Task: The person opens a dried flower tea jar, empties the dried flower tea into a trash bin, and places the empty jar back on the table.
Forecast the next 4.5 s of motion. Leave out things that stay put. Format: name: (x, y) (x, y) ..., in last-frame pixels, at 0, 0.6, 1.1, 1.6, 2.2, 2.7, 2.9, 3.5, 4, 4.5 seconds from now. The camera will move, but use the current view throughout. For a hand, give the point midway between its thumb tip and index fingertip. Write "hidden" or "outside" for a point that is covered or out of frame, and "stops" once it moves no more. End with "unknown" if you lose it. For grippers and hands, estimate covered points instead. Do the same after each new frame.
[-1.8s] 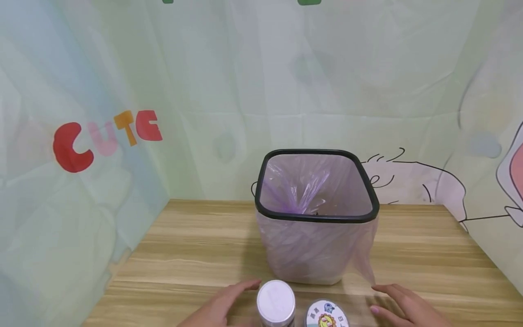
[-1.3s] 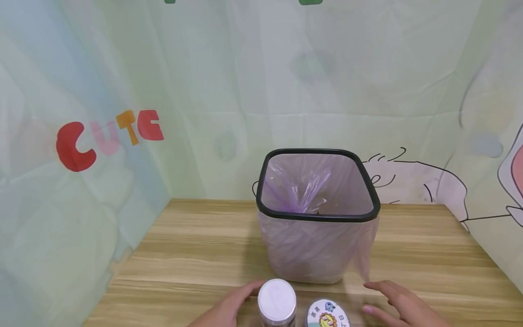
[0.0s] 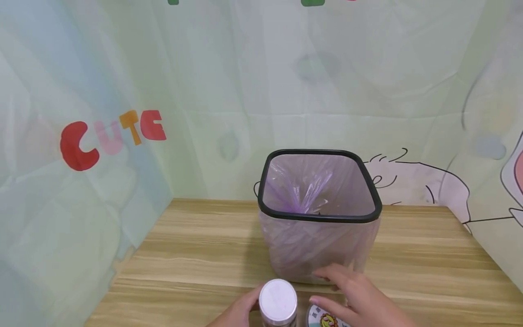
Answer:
clear plastic tea jar with floral label: (279, 317) (279, 317) (281, 317) (284, 315) (289, 311) (293, 309) (294, 308) (294, 307) stops
round white jar lid: (278, 300) (279, 300) (284, 303) (292, 303) (302, 302) (311, 303) (313, 303) (318, 307) (316, 301) (318, 302)
left hand: (269, 303) (271, 308) (273, 308) (278, 308) (281, 307) (284, 305) (285, 303) stops
right hand: (301, 286) (283, 290) (273, 302) (274, 301) (284, 302) (294, 306) (296, 304) (297, 313) (293, 295) (295, 299)

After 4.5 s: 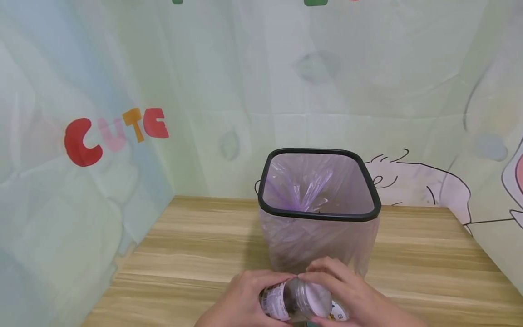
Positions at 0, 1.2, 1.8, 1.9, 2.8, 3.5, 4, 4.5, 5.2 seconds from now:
right hand: (294, 295) (293, 291) (298, 299) (298, 300) (296, 293) (300, 308) (293, 295) (294, 295) (298, 310)

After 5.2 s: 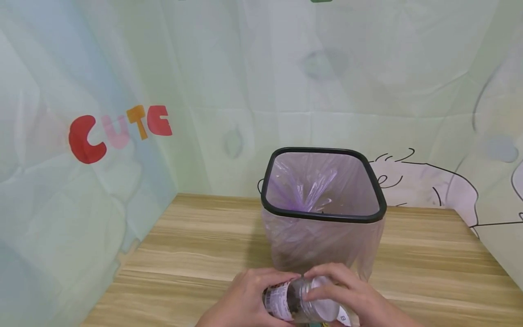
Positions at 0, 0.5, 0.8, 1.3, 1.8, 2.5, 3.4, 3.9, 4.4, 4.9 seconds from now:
round white jar lid: (323, 299) (326, 300) (329, 298) (336, 297) (352, 296) (375, 305) (393, 319) (394, 320) stops
right hand: (301, 311) (305, 308) (307, 305) (316, 303) (326, 301) (347, 309) (363, 317) (365, 318) (367, 321) (369, 322)

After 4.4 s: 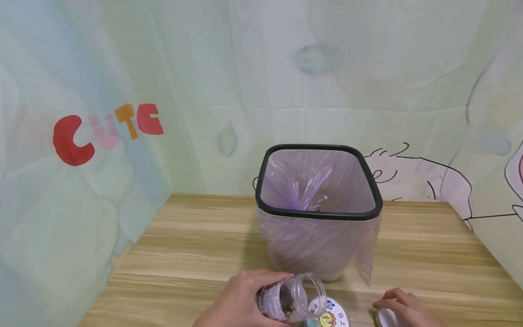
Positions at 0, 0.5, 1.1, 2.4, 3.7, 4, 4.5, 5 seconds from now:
clear plastic tea jar with floral label: (290, 299) (288, 299) (287, 298) (281, 298) (269, 293) (267, 292) (262, 289) (258, 285)
left hand: (282, 299) (282, 299) (281, 298) (275, 298) (264, 294) (261, 292) (257, 290) (252, 287)
right hand: (365, 317) (367, 318) (367, 318) (367, 308) (364, 227) (360, 211) (355, 199) (350, 195)

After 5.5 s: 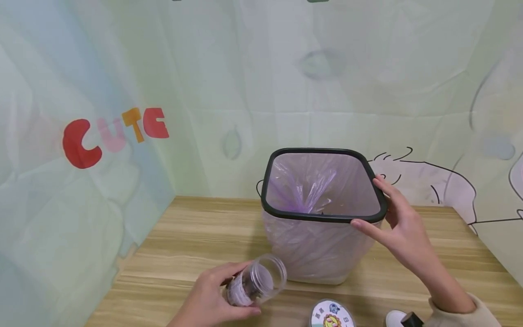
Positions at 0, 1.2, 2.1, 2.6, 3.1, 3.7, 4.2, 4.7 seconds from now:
clear plastic tea jar with floral label: (255, 282) (230, 242) (232, 201) (245, 178) (258, 170) (264, 166) stops
left hand: (250, 284) (229, 243) (227, 201) (239, 180) (249, 171) (257, 167) (261, 167) (262, 167)

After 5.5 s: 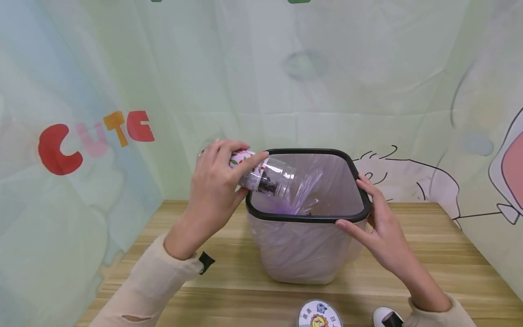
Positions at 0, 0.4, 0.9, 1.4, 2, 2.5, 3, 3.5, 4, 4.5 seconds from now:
left hand: (247, 169) (250, 167) (248, 165) (251, 160) stops

